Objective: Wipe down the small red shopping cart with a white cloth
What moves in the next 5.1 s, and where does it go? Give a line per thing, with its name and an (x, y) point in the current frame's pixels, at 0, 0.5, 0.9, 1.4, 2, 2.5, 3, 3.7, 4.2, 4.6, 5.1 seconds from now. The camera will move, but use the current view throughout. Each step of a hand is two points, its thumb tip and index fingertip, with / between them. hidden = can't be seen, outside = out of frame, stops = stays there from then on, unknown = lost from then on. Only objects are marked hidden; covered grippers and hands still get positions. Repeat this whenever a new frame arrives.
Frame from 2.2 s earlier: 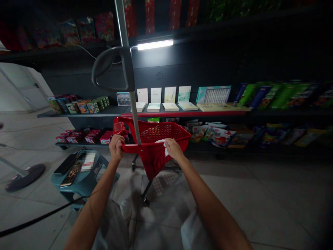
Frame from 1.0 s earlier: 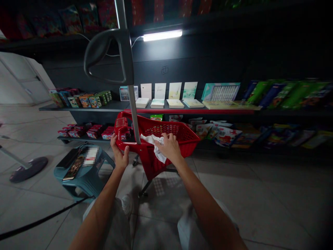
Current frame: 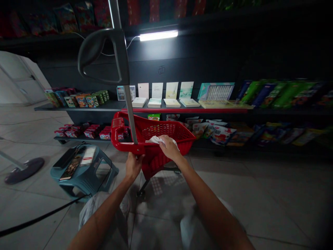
white cloth: (159, 141) (181, 138) (185, 139) (184, 138) (188, 140) (166, 139) (185, 138) (164, 139) (180, 137) (169, 140) (171, 138)
left hand: (142, 155)/(137, 151) (139, 152)/(135, 149) (135, 147)/(132, 143) (137, 145)/(134, 143) (141, 149)/(140, 145) (141, 150)/(137, 149) (140, 151)/(136, 149) (141, 152)/(137, 152) (139, 154)/(134, 155) (149, 154)/(151, 149) (149, 147)/(149, 140)
right hand: (161, 142)/(158, 140) (184, 140)/(181, 137) (185, 141)/(183, 139) (186, 140)/(184, 136) (186, 140)/(185, 138) (166, 141)/(163, 137) (189, 143)/(188, 140) (164, 142)/(162, 138) (184, 142)/(184, 139) (176, 143)/(174, 139) (176, 142)/(174, 138)

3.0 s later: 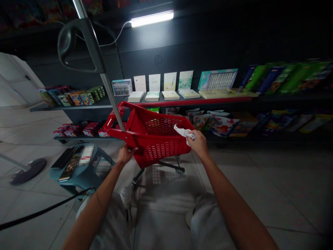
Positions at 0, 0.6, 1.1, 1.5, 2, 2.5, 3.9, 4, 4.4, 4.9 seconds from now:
white cloth: (184, 132) (161, 135) (179, 131) (167, 135) (168, 133) (171, 131) (163, 135) (171, 133) (164, 133) (160, 136)
left hand: (137, 148)/(133, 146) (138, 149)/(135, 149) (136, 151)/(131, 152) (145, 152)/(148, 146) (146, 143)/(145, 136) (146, 139)/(142, 136) (148, 138)/(141, 132) stops
right hand: (188, 137)/(187, 134) (161, 137)/(159, 133) (183, 137)/(183, 133) (174, 137)/(172, 134) (174, 137)/(171, 133) (175, 136)/(174, 131) (169, 138)/(164, 131) (177, 137)/(173, 131) (168, 137)/(166, 132) (163, 141)/(160, 137)

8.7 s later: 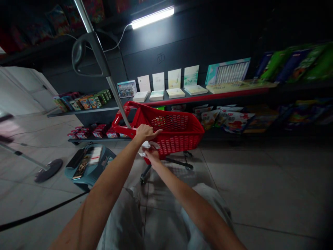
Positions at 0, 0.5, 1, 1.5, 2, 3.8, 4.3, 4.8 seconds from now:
white cloth: hidden (179, 139) (188, 138) (167, 140) hidden (198, 143) (157, 155) (201, 126)
left hand: (161, 131)/(149, 134) (161, 131)/(150, 134) (161, 131)/(152, 134) (148, 143)/(145, 135) (143, 140)/(139, 140) (143, 143)/(138, 140) (143, 143)/(136, 139) (142, 141)/(136, 138)

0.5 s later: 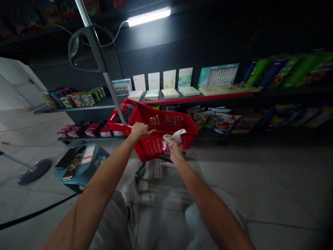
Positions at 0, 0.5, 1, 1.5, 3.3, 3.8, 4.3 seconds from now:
white cloth: (173, 138) (182, 137) (162, 140) hidden (191, 142) (151, 154) (194, 126)
left hand: (156, 131)/(145, 133) (156, 131)/(147, 133) (143, 142)/(140, 134) (138, 139)/(134, 139) (138, 142)/(133, 139) (138, 141)/(131, 138) (137, 140)/(131, 137)
right hand: (171, 140)/(175, 140) (177, 137)/(181, 137) (158, 140)/(161, 139) unknown

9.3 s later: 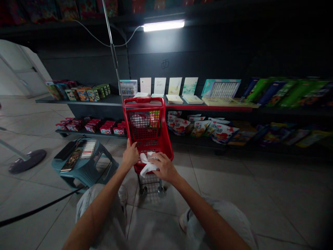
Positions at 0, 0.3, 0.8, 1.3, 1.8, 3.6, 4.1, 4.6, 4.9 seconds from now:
small red shopping cart: (148, 135) (148, 134) (151, 132) (151, 132) (153, 131) (154, 132) stops
white cloth: (147, 165) (160, 159) (146, 163) (170, 150) (150, 158) (156, 167) (159, 166) (163, 167) (165, 168)
left hand: (137, 148)/(137, 143) (135, 146)/(139, 141) (144, 148)/(145, 148) (144, 149)/(145, 151) (144, 147)/(148, 150) (150, 160)/(148, 160) stops
right hand: (153, 169)/(148, 161) (163, 163)/(159, 157) (148, 163)/(146, 157) (175, 156)/(172, 151) (150, 165)/(146, 160) (151, 166)/(152, 164) (156, 164)/(158, 163) unknown

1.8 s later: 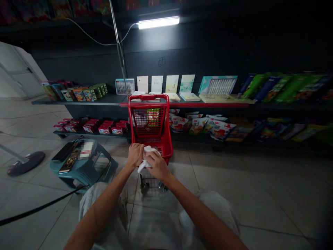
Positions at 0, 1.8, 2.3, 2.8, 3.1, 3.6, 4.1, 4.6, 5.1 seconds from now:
small red shopping cart: (150, 130) (151, 131) (154, 131) (153, 131) (153, 130) (154, 131) (154, 132) (154, 135) (153, 138)
white cloth: (147, 157) (154, 165) (157, 165) (161, 166) (163, 166) (157, 163) (156, 149) (148, 159) (146, 165)
left hand: (142, 146)/(146, 149) (148, 158)/(147, 158) (149, 159)/(147, 159) (150, 159)/(147, 159) (150, 158)/(147, 159) (150, 159)/(148, 159) (150, 160)/(149, 161) (141, 154)/(143, 147) (137, 140)/(140, 135)
right hand: (147, 164)/(143, 159) (149, 165)/(150, 162) (154, 163)/(156, 162) unknown

